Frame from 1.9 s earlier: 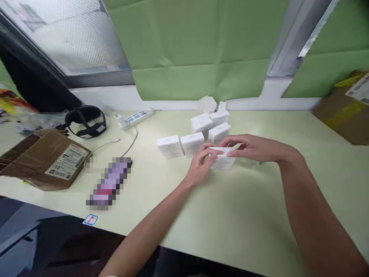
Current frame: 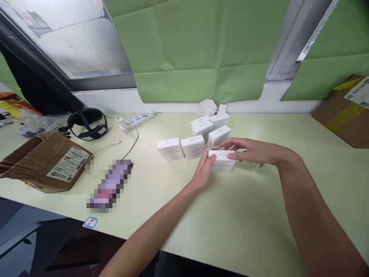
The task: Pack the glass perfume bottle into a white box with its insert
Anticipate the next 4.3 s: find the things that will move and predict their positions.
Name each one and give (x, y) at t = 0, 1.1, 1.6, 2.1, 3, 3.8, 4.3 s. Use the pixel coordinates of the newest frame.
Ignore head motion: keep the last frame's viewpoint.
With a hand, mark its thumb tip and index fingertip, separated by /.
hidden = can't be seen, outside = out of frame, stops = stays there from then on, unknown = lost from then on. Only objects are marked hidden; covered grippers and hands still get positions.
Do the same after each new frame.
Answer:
white printed perfume box: (221, 161) (227, 163) (190, 105) (173, 123) stops
plain white cardboard insert: (207, 108) (207, 108) (207, 108) (207, 108) (208, 106) (310, 110) (326, 109)
left hand: (214, 154)/(218, 150) (211, 162)/(236, 154) (184, 96)/(190, 87) (177, 117)/(174, 114) (213, 100)/(210, 99) (244, 98)/(236, 100) unknown
right hand: (227, 156)/(221, 149) (292, 126)/(284, 121) (303, 124)/(292, 121) (303, 123)/(292, 121) (300, 121)/(288, 120) (305, 111)/(314, 100) (330, 105)/(334, 100)

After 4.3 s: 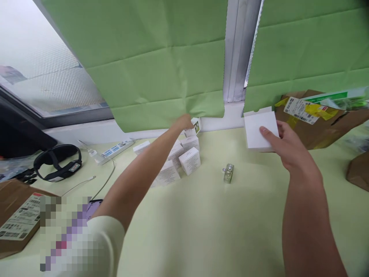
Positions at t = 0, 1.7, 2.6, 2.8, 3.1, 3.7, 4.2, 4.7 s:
plain white cardboard insert: (261, 129) (257, 158) (264, 156) (261, 157) (257, 156) (241, 174) stops
white box with flower picture: hidden (189, 229) (189, 229) (189, 229) (191, 228) (198, 203) (197, 189) (197, 185)
small silver bottle cap: hidden (191, 133) (212, 177) (210, 182) (208, 183) hidden hidden hidden
right hand: (260, 128)/(267, 121) (259, 159)/(268, 151) (268, 158)/(270, 154) (265, 161)/(265, 158) (260, 162)/(259, 156) (236, 186)/(234, 171) (205, 207)/(205, 186) (205, 215)/(202, 188)

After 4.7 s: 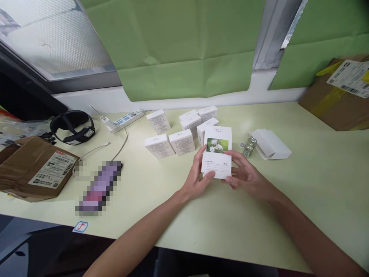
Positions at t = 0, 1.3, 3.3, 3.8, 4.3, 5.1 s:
plain white cardboard insert: (271, 145) (271, 145) (227, 138) (227, 140) (231, 137) (236, 118)
white box with flower picture: (217, 152) (221, 150) (214, 174) stops
left hand: (215, 172)/(206, 146) (216, 175)/(215, 158) (223, 135)/(218, 135) (222, 137)/(220, 128) (220, 139)/(219, 124) (223, 127)/(227, 122)

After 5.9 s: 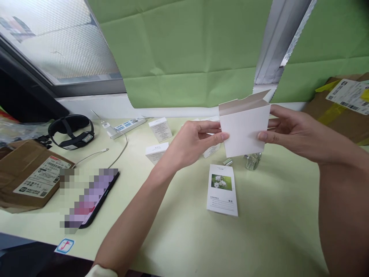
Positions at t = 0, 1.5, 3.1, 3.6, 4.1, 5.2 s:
plain white cardboard insert: (245, 127) (266, 114) (221, 144) (228, 148) (225, 151) (220, 157)
white box with flower picture: (223, 190) (219, 188) hidden (218, 183) (220, 185) (215, 186)
left hand: (234, 136)/(232, 130) (218, 202)/(243, 174) unknown
right hand: (255, 140)/(248, 123) (277, 126)/(271, 105) (235, 155)/(219, 124) (243, 158)/(224, 134) (239, 162)/(226, 143) (234, 167)/(220, 153)

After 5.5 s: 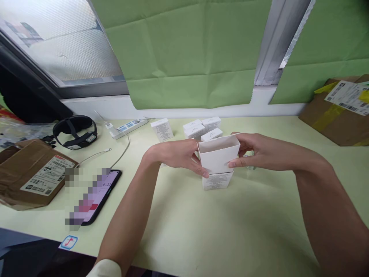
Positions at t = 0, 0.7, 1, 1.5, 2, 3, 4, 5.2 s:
plain white cardboard insert: (219, 155) (217, 158) (217, 157) (221, 159) (220, 165) (220, 168) (223, 168) hidden
white box with flower picture: (217, 181) (216, 181) (215, 180) (216, 180) (219, 177) (219, 176) (224, 179) (216, 171)
left hand: (211, 179)/(220, 167) (207, 179)/(219, 165) (208, 178)/(215, 161) (215, 173)/(222, 159) (217, 171)/(228, 157) (215, 174)/(222, 164) (219, 171)/(224, 162) (216, 167)/(215, 156)
right hand: (232, 167)/(218, 153) (231, 169)/(225, 159) (230, 169)/(226, 163) (232, 171)/(229, 161) (224, 164)/(221, 161) (221, 162)/(218, 166) (224, 158)/(227, 167) (216, 154)/(216, 156)

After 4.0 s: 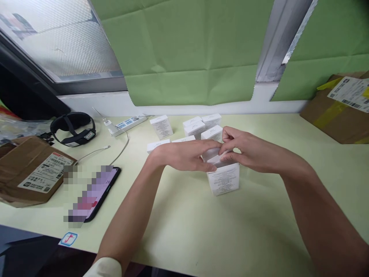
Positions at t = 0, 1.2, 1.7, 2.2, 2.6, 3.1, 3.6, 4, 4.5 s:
plain white cardboard insert: (223, 166) hidden (208, 167) hidden hidden hidden hidden hidden hidden
white box with flower picture: (223, 178) (215, 169) (210, 187) stops
glass perfume bottle: (249, 155) (249, 155) (249, 155) (258, 159) (270, 166) (264, 169) (251, 168) stops
small silver bottle cap: hidden hidden (230, 161) (230, 161) (247, 153) (234, 160) (236, 158) (237, 161) (243, 158)
left hand: (218, 170)/(223, 160) (215, 165)/(215, 154) (201, 163)/(221, 157) (219, 167)/(229, 162) (241, 155)/(251, 151) (249, 152)/(250, 153) (252, 153)/(254, 155) (253, 152)/(258, 152) (255, 163)/(257, 161)
right hand: (223, 156)/(227, 165) (215, 152)/(215, 154) (269, 119)/(271, 122) (257, 162)/(251, 148) (269, 170)/(262, 162) (261, 173)/(253, 164) (251, 173)/(245, 166) (251, 172)/(243, 164) (251, 172)/(243, 163)

